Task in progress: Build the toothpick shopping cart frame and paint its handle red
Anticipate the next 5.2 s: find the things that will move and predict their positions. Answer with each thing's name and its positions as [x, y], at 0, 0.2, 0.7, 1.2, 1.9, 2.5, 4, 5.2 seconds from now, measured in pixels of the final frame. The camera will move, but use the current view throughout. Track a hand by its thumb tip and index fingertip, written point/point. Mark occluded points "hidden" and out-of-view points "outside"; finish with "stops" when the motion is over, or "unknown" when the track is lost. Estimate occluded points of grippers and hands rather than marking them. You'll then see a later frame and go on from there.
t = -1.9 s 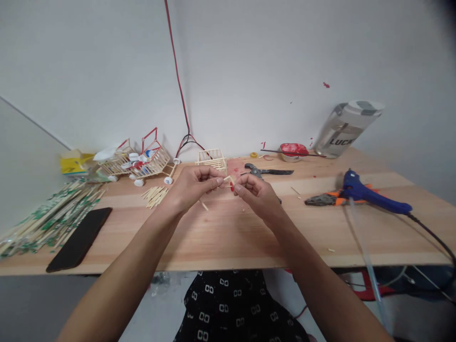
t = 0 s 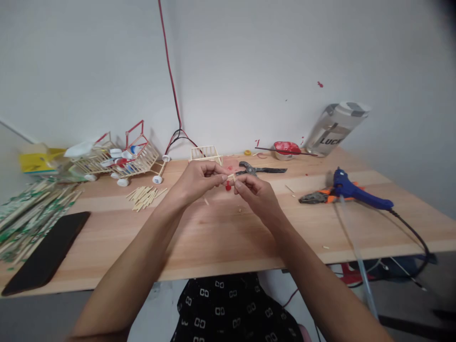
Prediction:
small angled wooden stick piece: [232, 176] [229, 179] [227, 181] stops
left hand: [229, 178]/[231, 180] [225, 181]/[228, 182] [222, 184]/[225, 186] stops

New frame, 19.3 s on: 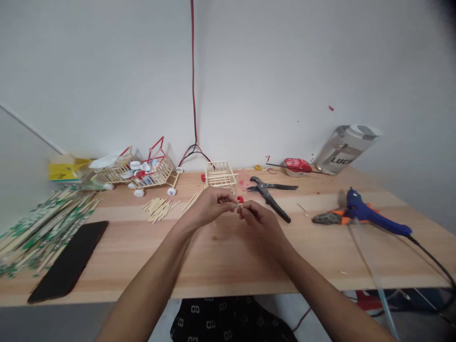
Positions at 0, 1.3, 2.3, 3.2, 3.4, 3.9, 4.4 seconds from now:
left hand: [237, 207]/[239, 210] [240, 206]/[245, 203] [236, 206]/[244, 187] [239, 204]/[245, 199] stops

